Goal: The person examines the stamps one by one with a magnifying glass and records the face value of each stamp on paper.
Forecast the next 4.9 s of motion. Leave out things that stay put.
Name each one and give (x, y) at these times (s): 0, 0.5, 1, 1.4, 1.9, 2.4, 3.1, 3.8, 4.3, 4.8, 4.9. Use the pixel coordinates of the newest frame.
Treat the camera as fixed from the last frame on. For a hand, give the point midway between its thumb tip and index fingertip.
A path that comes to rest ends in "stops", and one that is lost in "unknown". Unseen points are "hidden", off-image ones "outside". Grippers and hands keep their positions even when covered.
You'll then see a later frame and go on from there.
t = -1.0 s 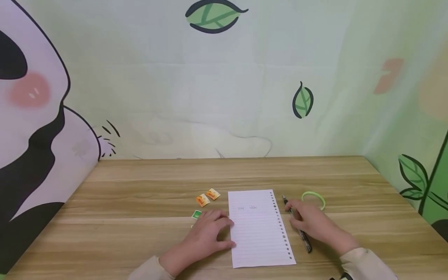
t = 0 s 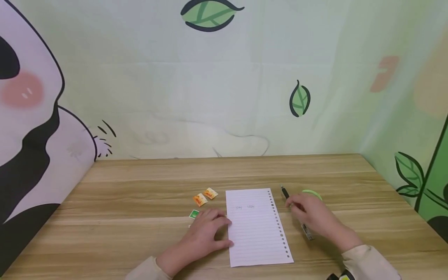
black and clear pen: (297, 214) (292, 212) (305, 204) (306, 201) (312, 205) (311, 207) (294, 202) (287, 201) (286, 204) stops
right hand: (282, 201) (282, 200) (282, 195) (283, 188) (284, 191) (278, 191) (262, 192) (255, 195) (257, 198) stops

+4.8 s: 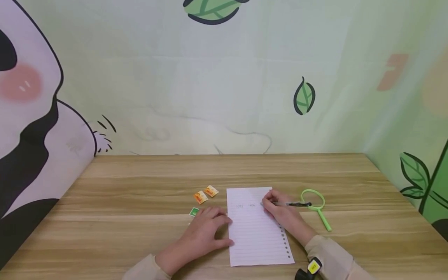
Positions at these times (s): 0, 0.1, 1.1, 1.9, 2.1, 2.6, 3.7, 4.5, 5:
black and clear pen: (286, 205) (286, 204) (288, 202) (291, 200) (291, 200) (290, 201) (292, 199) stops

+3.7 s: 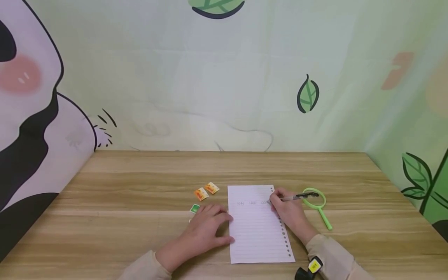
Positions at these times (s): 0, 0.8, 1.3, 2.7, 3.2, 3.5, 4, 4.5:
right hand: (265, 194) (267, 194) (267, 194) (267, 194) (266, 195) (266, 193) (265, 187) (267, 185)

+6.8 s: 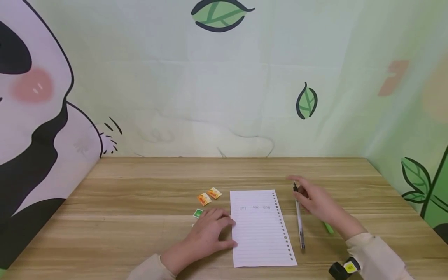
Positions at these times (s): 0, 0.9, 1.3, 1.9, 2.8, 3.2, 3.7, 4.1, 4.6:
black and clear pen: (299, 217) (298, 225) (299, 229) (294, 226) stops
green magnifying glass: (327, 225) (327, 225) (327, 225) (327, 225) (327, 225) (315, 209) (314, 207) (309, 197) (280, 180)
right hand: (282, 183) (281, 197) (279, 201) (293, 196) (313, 213) (314, 217) (316, 215) (315, 207) (294, 191)

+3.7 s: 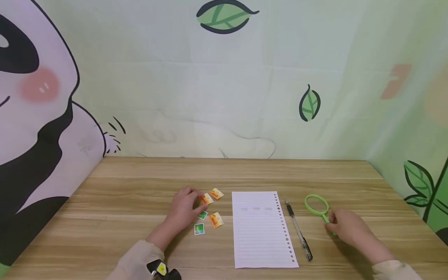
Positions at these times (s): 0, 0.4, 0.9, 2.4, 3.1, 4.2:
green magnifying glass: (318, 208) (314, 197) (286, 180) (214, 192) (210, 200) (211, 201)
right hand: (317, 217) (317, 209) (296, 192) (230, 197) (228, 200) (230, 201)

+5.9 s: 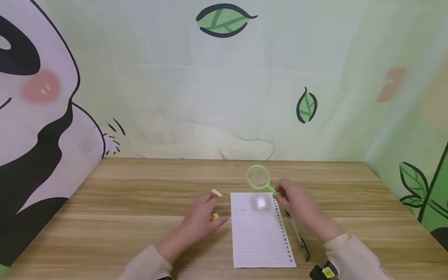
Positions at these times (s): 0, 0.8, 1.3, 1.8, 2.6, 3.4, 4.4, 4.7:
black and clear pen: (297, 232) (297, 232) (297, 232) (297, 232) (297, 232) (297, 232) (299, 215) (294, 206)
green magnifying glass: (260, 179) (301, 186) (309, 199) (313, 204) (313, 200) (313, 200) (313, 200) hidden
left hand: (224, 204) (236, 220) (234, 224) (234, 225) unknown
right hand: (268, 191) (301, 201) (308, 212) (311, 215) (307, 207) (282, 212) (283, 201) (283, 195)

